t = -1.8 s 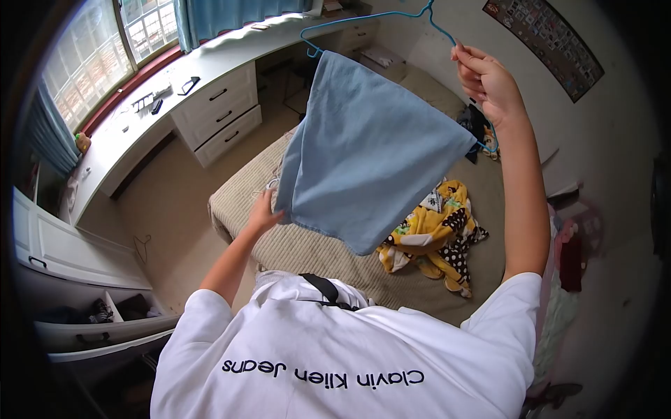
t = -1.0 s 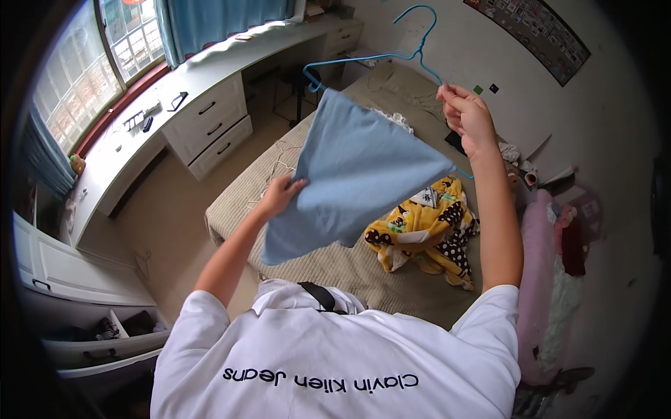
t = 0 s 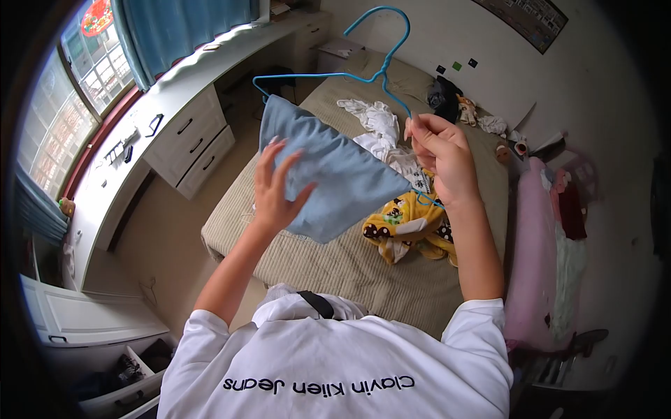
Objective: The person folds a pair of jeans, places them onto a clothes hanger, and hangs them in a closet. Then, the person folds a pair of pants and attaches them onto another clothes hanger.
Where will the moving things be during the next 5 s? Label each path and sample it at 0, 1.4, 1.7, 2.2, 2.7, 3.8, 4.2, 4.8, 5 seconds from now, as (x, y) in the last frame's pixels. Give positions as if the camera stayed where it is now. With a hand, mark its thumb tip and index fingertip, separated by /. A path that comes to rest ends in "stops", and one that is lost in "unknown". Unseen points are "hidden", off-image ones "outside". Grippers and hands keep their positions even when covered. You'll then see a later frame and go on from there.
light blue jeans: (327, 173) (301, 168) (304, 173) (331, 175) (374, 176) (378, 201) (366, 214) (358, 224) (354, 230)
blue wire hanger: (372, 92) (329, 102) (330, 106) (385, 93) (420, 95) (443, 132) (416, 145) (397, 161) (388, 169)
left hand: (312, 183)/(300, 153) (345, 208)/(367, 181) (351, 210)/(361, 185) (323, 265)/(319, 256) (366, 243)/(359, 211) (379, 203)/(380, 181) (373, 210)/(375, 193) (357, 235)/(361, 220) (357, 240)/(358, 232)
right hand: (413, 119)/(407, 135) (364, 139)/(358, 147) (367, 144)/(359, 152) (413, 130)/(404, 139) (425, 102)/(422, 107) (445, 137)/(445, 147) (415, 144)/(415, 153) (394, 159)/(392, 162) (382, 168)/(380, 172)

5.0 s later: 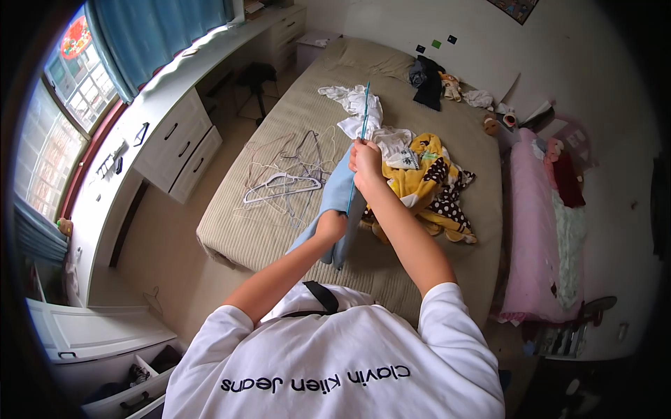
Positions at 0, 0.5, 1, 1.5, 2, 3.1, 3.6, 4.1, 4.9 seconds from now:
light blue jeans: (335, 204) (336, 201) (326, 211) (323, 197) (247, 181) (70, 229) (58, 265) (56, 286) (45, 297)
blue wire hanger: (362, 138) (363, 141) (311, 136) (296, 138) (254, 69) (45, 136) (27, 222) (34, 272) hidden
left hand: (341, 215)/(342, 208) (336, 226)/(334, 226) (347, 223)/(352, 197) (316, 181)/(306, 159) (238, 217)/(209, 196) (178, 300)/(178, 293) (83, 297)/(78, 291) (41, 267)/(44, 261) unknown
right hand: (356, 139)/(354, 142) (361, 144)/(360, 147) (332, 158)/(329, 160) (340, 154)/(334, 156) (305, 83)/(299, 91) (53, 124)/(55, 133) (34, 215)/(35, 217) (46, 262)/(44, 266) (54, 299)/(52, 303)

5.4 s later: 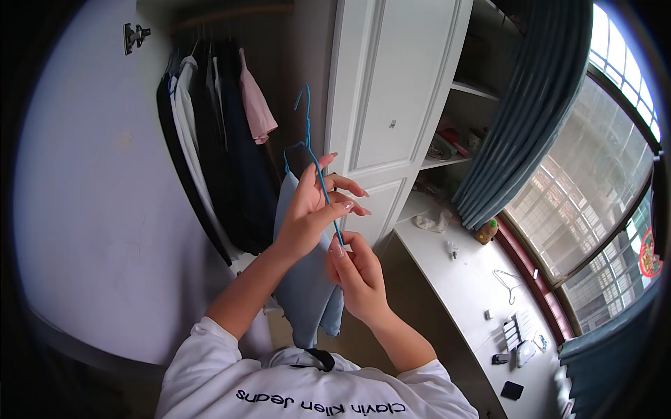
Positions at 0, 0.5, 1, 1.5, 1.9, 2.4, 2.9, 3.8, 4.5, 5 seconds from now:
light blue jeans: (304, 274) (290, 197) (289, 160) (268, 121) (257, 110) (254, 117) (277, 123) (277, 123) (277, 123) hidden
blue wire hanger: (312, 159) (296, 82) (283, 35) (269, 22) (242, 23) (246, 34) (255, 45) hidden hidden hidden
left hand: (343, 201)/(337, 154) (323, 128)/(325, 103) (292, 55)/(311, 56) (272, 29)/(282, 31) (249, 29)/(258, 27) (248, 58)/(253, 56) (259, 102)/(259, 95) (255, 312)/(251, 312) outside outside
right hand: (336, 247)/(328, 243) (318, 139)/(309, 135) (296, 57)/(289, 57) (274, 33)/(267, 36) (252, 32)/(248, 34) (256, 54)/(255, 55) (249, 119)/(253, 105) (275, 319)/(270, 320) outside outside

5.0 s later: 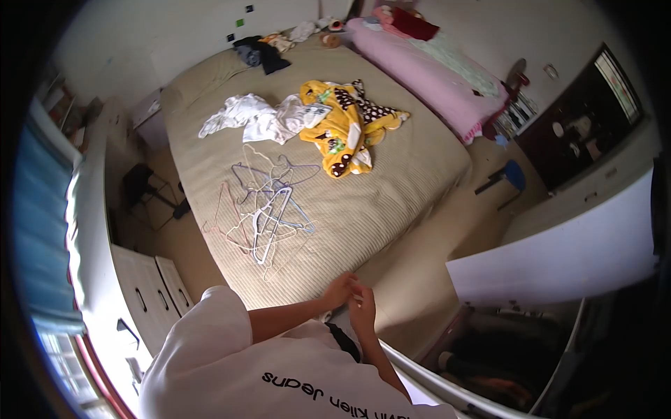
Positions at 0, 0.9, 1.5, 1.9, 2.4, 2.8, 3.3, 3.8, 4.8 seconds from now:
left hand: (354, 287)/(356, 281) (321, 238)/(316, 211) outside (192, 357)/(143, 302) (166, 342)/(165, 335) (150, 325)/(149, 321) (127, 271)/(128, 267) (110, 221)/(111, 218) (118, 141)/(120, 141)
right hand: (349, 296)/(353, 288) (333, 253)/(329, 245) (332, 259)/(329, 252) (280, 291)/(276, 284) (168, 341)/(166, 335) (148, 321)/(151, 318) (128, 267)/(131, 265) (117, 212)/(116, 210) (129, 146)/(129, 145)

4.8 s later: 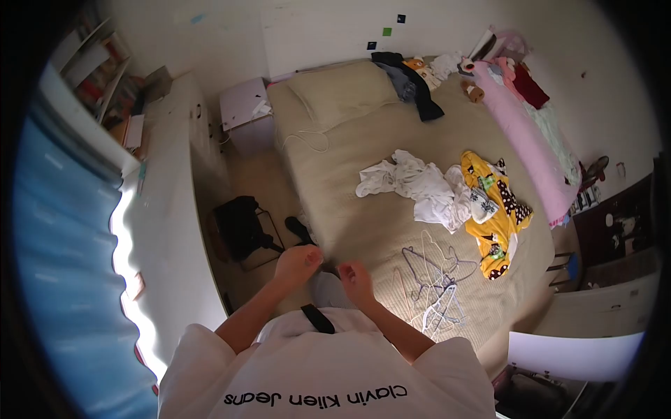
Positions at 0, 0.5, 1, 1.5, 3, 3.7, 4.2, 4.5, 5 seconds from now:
dark navy jeans with gray lining: (407, 83) (407, 83) (407, 83) (407, 83) (402, 79) (391, 66) (358, 80) (339, 103) (334, 101)
left hand: (318, 261)/(319, 256) (358, 195)/(360, 194) (354, 134)/(357, 134) (308, 64)/(312, 63) (374, 80)/(371, 82) (364, 58)/(366, 67) (340, 55)/(345, 59) (327, 68)/(339, 74) (306, 89)/(311, 92)
right hand: (342, 269)/(342, 268) (371, 210)/(373, 208) (368, 157)/(369, 156) (314, 71)/(316, 70) (395, 78)/(408, 74) (367, 66)/(372, 71) (335, 66)/(337, 70) (339, 96)/(344, 107) (300, 57)/(307, 60)

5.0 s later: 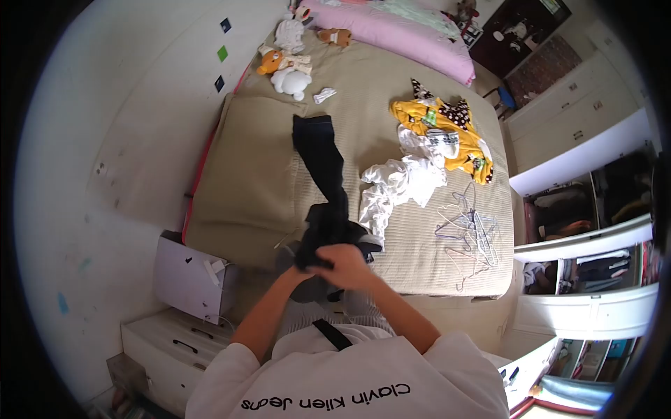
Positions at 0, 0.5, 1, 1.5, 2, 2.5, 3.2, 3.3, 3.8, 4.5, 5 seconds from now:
dark navy jeans with gray lining: (330, 225) (370, 259) (460, 306) (505, 320) (542, 348) (545, 333) (535, 290) (530, 290) (542, 305) (559, 287) (566, 279)
left hand: (325, 265)/(326, 258) (418, 269)/(419, 251) (466, 317)/(467, 307) (506, 321)/(502, 321) (546, 351)/(552, 339) (560, 320)/(559, 320) (560, 293)/(556, 292) (562, 293)/(558, 293) (572, 298)/(570, 302) (572, 268)/(572, 269) (577, 266)/(574, 261)
right hand: (313, 268)/(324, 261) (447, 295)/(446, 287) (507, 316)/(509, 314) (552, 339)/(553, 337) (563, 362)/(563, 354) (561, 349)/(561, 347) (540, 311)/(539, 308) (537, 308)/(533, 306) (551, 313)/(551, 311) (582, 302)/(580, 304) (584, 281)/(583, 283)

